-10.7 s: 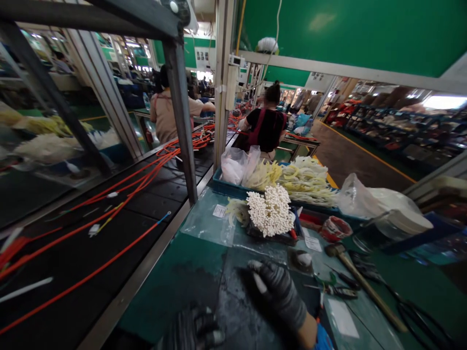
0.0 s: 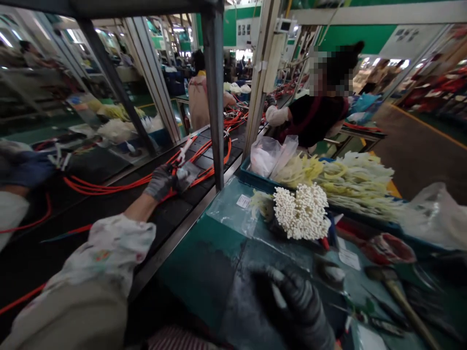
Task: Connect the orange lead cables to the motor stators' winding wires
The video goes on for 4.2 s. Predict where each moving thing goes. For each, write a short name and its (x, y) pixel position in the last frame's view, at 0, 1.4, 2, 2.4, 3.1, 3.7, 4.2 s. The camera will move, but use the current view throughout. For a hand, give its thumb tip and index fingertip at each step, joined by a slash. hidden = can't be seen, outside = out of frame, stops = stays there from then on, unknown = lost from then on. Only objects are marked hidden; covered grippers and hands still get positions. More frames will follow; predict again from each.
ring-shaped motor stator with orange leads: (177, 175) (233, 267) (233, 275) (238, 277) (236, 284) (234, 279) (234, 279)
small green circuit board with orange cable: (359, 311) (359, 311) (359, 311) hidden hidden (331, 309) (326, 303)
left hand: (195, 168)/(189, 174) (232, 286)/(232, 278) (232, 261)/(236, 246) unknown

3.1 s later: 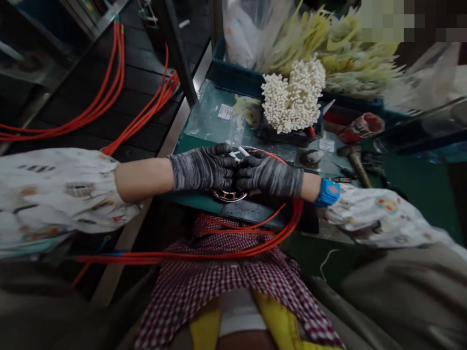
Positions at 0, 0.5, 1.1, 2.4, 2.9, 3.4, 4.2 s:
small green circuit board with orange cable: hidden (305, 182) (300, 183) hidden hidden (284, 168) hidden
left hand: (228, 176)/(239, 185) (212, 221)/(224, 227) (248, 235)/(256, 233) (235, 119)/(239, 117) (231, 107)/(234, 102) (233, 195)/(234, 191) (227, 200)/(237, 161)
right hand: (240, 193)/(235, 193) (314, 184)/(309, 171) (315, 185)/(314, 181) unknown

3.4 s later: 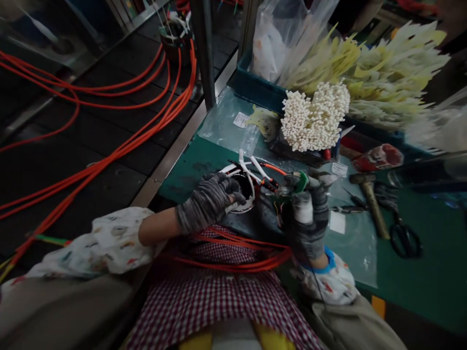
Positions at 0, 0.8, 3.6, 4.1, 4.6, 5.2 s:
ring-shaped motor stator with orange leads: (237, 190) (237, 196) (246, 185) (249, 185) (243, 187) (242, 185)
small green circuit board with orange cable: (293, 187) hidden (250, 199) (254, 199) (246, 201) (248, 200)
left hand: (236, 205)/(237, 201) (229, 210)/(246, 172) (239, 192)/(245, 183) (246, 204)/(246, 201) (238, 206)/(251, 208) (243, 204)/(244, 205)
right hand: (297, 190)/(281, 180) (228, 214)/(225, 207) (258, 188)/(252, 188) (258, 207)/(261, 209) (250, 202)/(257, 206) (271, 196)/(265, 190)

